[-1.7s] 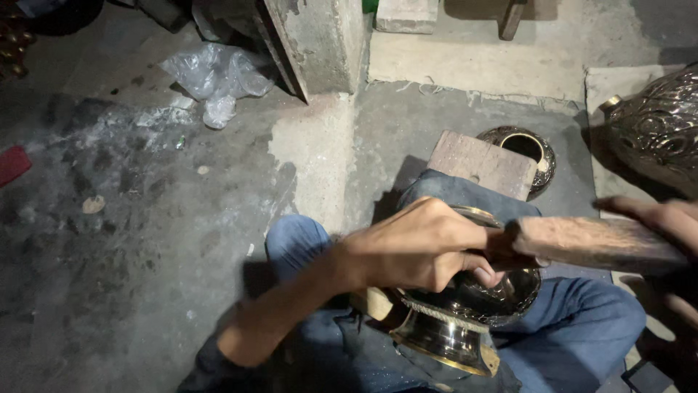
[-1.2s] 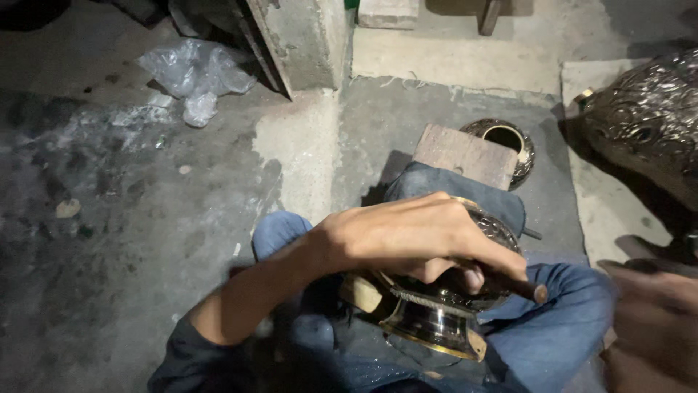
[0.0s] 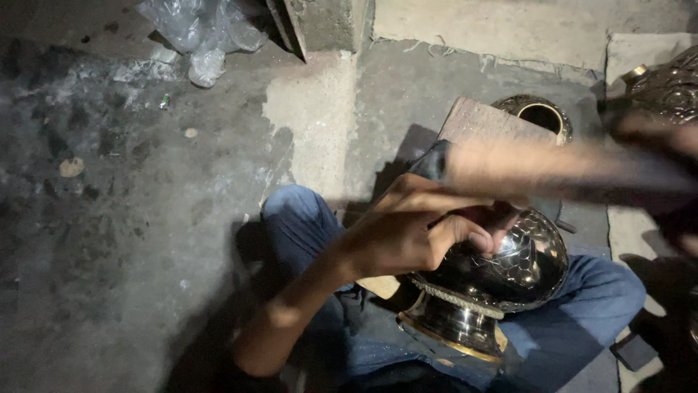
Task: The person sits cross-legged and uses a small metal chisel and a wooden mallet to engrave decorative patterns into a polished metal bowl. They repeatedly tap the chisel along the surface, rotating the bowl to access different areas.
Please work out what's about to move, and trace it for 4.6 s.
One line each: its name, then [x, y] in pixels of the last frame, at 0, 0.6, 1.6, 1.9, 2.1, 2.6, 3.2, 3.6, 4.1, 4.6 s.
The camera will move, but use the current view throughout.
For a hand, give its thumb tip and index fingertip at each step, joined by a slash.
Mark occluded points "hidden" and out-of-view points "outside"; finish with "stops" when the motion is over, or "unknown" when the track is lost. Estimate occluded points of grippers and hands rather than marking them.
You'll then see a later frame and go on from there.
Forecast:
small metal chisel: [503, 226] [467, 222] [431, 230] [430, 231] [433, 233] [464, 208] [477, 214] [488, 223] [524, 256] [453, 217]
wooden mallet stick: [567, 175] [516, 99] [397, 192] [414, 191] [427, 193] [492, 144] [502, 161] [518, 175] [562, 222] [664, 132]
left hand: [483, 232]/[498, 230] [458, 225]/[471, 215] [439, 236]/[444, 246] [441, 235]/[441, 242] [436, 240]/[440, 246] [465, 218]/[470, 229] [452, 219]/[467, 206] [470, 223]/[483, 227] [459, 237]/[510, 239] [462, 229]/[458, 230]
right hand: [584, 174]/[599, 159] [537, 149]/[531, 95] [506, 146]/[422, 95] [498, 150]/[431, 126] [526, 152]/[447, 132] [562, 158]/[539, 133] [553, 97]/[536, 106] [573, 126]/[553, 144] [610, 199]/[594, 201] [615, 179]/[597, 168]

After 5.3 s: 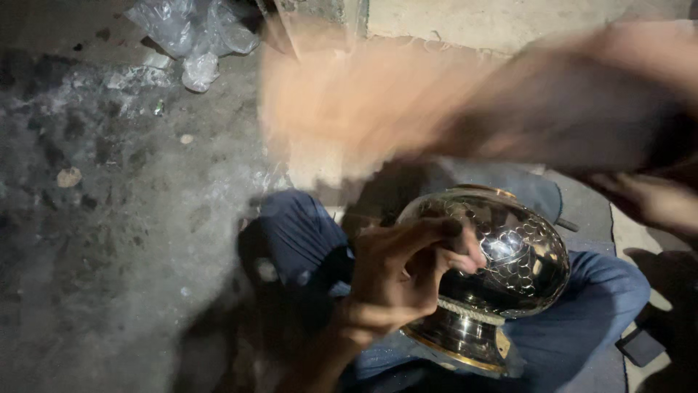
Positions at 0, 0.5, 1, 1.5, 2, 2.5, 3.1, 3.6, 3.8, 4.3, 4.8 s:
small metal chisel: [462, 239] [464, 231] [463, 233] [487, 237] [523, 270] [443, 214] [471, 225] [477, 225] [480, 225] [471, 241] [442, 235]
wooden mallet stick: [469, 109] [485, 139] [481, 180] [571, 121] [620, 274] [687, 180] [506, 164] [576, 209] [604, 168] [491, 193] [459, 192]
left hand: [457, 237]/[478, 233] [456, 231]/[470, 234] [456, 232]/[472, 242] [468, 235]/[505, 217] [494, 256]/[539, 264] [460, 239]/[457, 232] [469, 240]/[475, 239] [467, 237]/[483, 225] [469, 236]/[491, 221] [472, 243]/[484, 230] [448, 240]/[442, 217]
right hand: [526, 115]/[496, 108] [562, 81]/[524, 73] [535, 134]/[511, 117] [591, 143]/[582, 128] [636, 247]/[640, 237] [624, 233]/[625, 208] [575, 172]/[573, 97] [602, 182]/[600, 130] [601, 171]/[589, 124] [560, 157]/[534, 124] [508, 138]/[489, 133]

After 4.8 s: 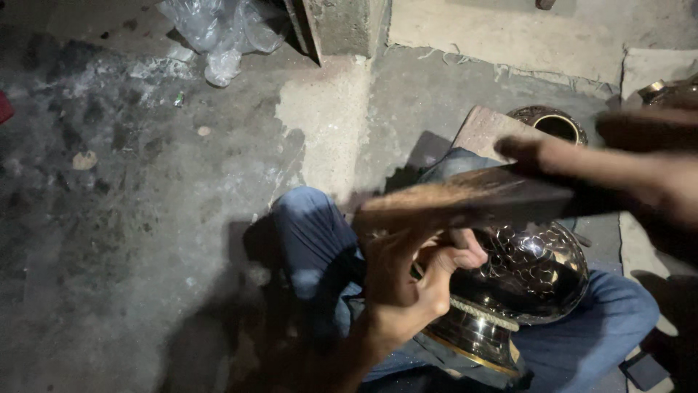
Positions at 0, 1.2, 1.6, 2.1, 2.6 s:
small metal chisel: [458, 239] [453, 246] [448, 251] [352, 231] [366, 254]
wooden mallet stick: [474, 200] [497, 193] [484, 213] [671, 208] [667, 302]
left hand: [463, 245]/[461, 221] [451, 249]/[462, 264] [438, 240]/[462, 249] [369, 238]/[359, 222] [373, 261]/[372, 249]
right hand: [529, 149]/[508, 145] [570, 167]/[533, 138] [573, 169]/[527, 137] [620, 248]/[666, 202] [585, 300]/[603, 309]

